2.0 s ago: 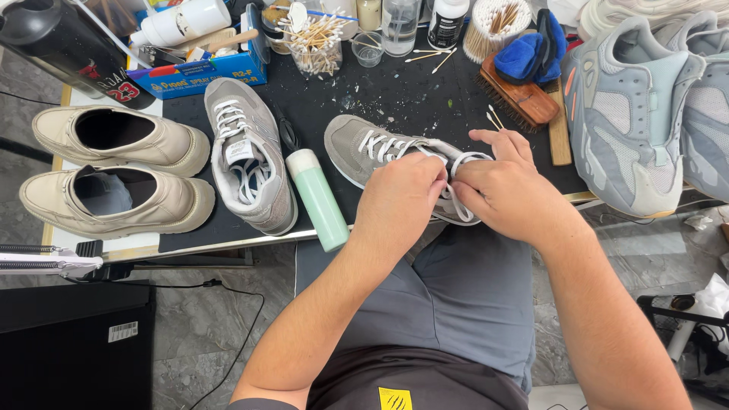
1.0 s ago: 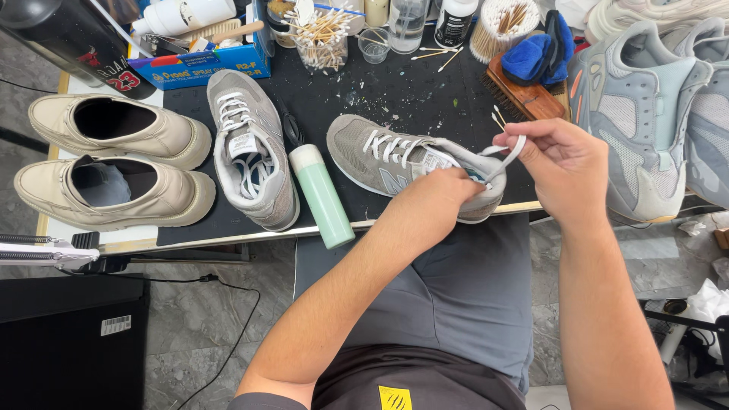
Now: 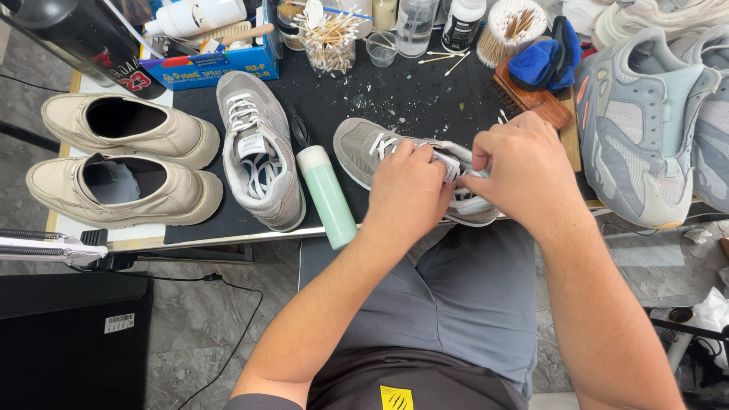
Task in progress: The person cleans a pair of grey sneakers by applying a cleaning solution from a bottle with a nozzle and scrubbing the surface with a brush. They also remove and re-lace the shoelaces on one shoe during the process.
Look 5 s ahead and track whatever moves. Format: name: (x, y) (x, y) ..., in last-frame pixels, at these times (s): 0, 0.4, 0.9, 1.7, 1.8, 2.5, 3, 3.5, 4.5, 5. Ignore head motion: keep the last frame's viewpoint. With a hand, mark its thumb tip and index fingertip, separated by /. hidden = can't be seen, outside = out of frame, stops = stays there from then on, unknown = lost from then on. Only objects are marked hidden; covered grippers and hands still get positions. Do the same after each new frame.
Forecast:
grey suede sneaker with white laces: (418, 171) (416, 172) (416, 173) (421, 171) (422, 174) (447, 143) (464, 138) (495, 133) (415, 166) (424, 163)
grey suede sneaker with white laces: (259, 150) (259, 150) (259, 150) (259, 150) (259, 150) (295, 149) (309, 148) stops
mint green bottle with black nozzle: (327, 196) (327, 196) (327, 196) (327, 196) (327, 196) (327, 196) (327, 196) (363, 184) (248, 158) (244, 167)
left hand: (450, 188)/(437, 177) (451, 176)/(438, 164) (446, 183)/(432, 174) (373, 186)/(352, 169) (318, 191)/(279, 167) (343, 206)/(299, 188) (414, 251)/(400, 226) (414, 209)/(385, 185) (267, 180)/(241, 160) (442, 204)/(412, 150)
right hand: (470, 186)/(482, 171) (468, 164)/(478, 163) (458, 188)/(460, 173) (473, 201)/(471, 178) (478, 228)/(477, 180) (488, 198)/(527, 170) (494, 188)/(531, 169) (519, 180)/(544, 165) (481, 249)/(473, 228) (547, 156)/(561, 139)

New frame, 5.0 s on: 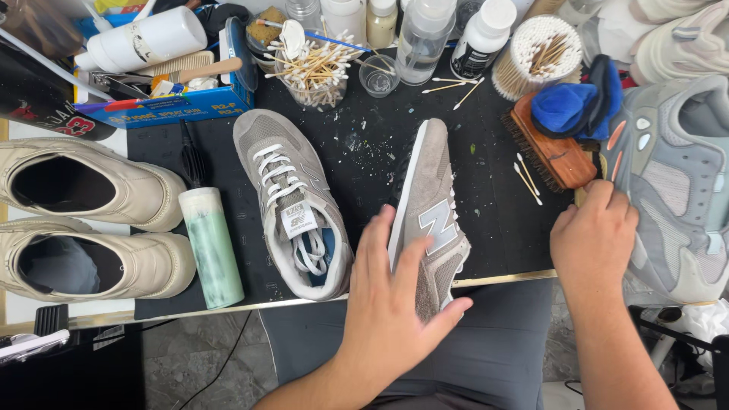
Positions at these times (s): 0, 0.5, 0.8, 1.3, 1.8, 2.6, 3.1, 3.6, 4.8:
grey suede sneaker with white laces: (431, 222) (429, 223) (429, 226) (429, 227) (428, 227) (427, 228) (427, 229) (440, 220) (442, 201)
long light wooden brush: (588, 182) (608, 202) (617, 218) (597, 210) (464, 179) (464, 175) (493, 255) (480, 272) (540, 240)
left hand: (458, 307)/(423, 247) (450, 298)/(397, 209) (453, 308)/(399, 209) (455, 279)/(403, 198) (452, 277)/(392, 238) (448, 283)/(384, 216) (404, 299)/(380, 242) (403, 276)/(394, 230) (406, 245)/(396, 203)
right hand: (571, 208)/(591, 193) (623, 223)/(636, 200) (621, 248)/(632, 222) (594, 267)/(607, 219) (469, 193)/(473, 175) (471, 179)/(480, 171) (500, 280)/(493, 241) (491, 280)/(485, 251) (530, 272)/(546, 243)

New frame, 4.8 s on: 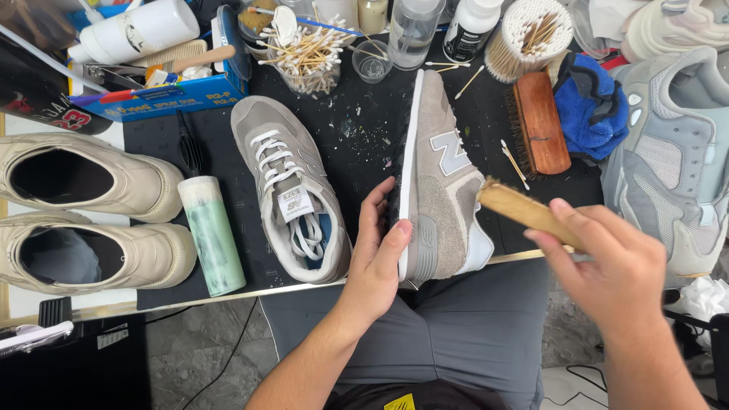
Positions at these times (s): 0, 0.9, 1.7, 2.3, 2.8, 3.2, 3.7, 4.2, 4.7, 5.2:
grey suede sneaker with white laces: (440, 182) (442, 183) (408, 178) (411, 185) (411, 193) (433, 201) (447, 201) (445, 203) (431, 221) (317, 282)
grey suede sneaker with white laces: (290, 190) (290, 190) (290, 190) (290, 190) (290, 190) (290, 190) (290, 190) (290, 190) (302, 191) (377, 179)
long light wooden brush: (535, 216) (506, 219) (458, 262) (458, 250) (501, 176) (496, 184) (497, 179) (508, 202) stops
left hand: (402, 223)/(393, 183) (414, 230)/(397, 187) (372, 225)/(414, 208) (372, 228)/(424, 211) (375, 232)/(427, 218) (386, 247)/(420, 225) (409, 259)/(421, 231) (395, 332)/(393, 311) (311, 238)/(265, 190) (281, 243)/(308, 218)
right hand: (525, 248)/(541, 219) (498, 245)/(512, 218) (469, 269)/(483, 243) (469, 244)/(478, 212) (491, 193)/(506, 171) (499, 194)/(512, 171) (500, 220)/(500, 194) (449, 294)/(492, 256) (497, 309)/(509, 244) (368, 386)/(389, 340)

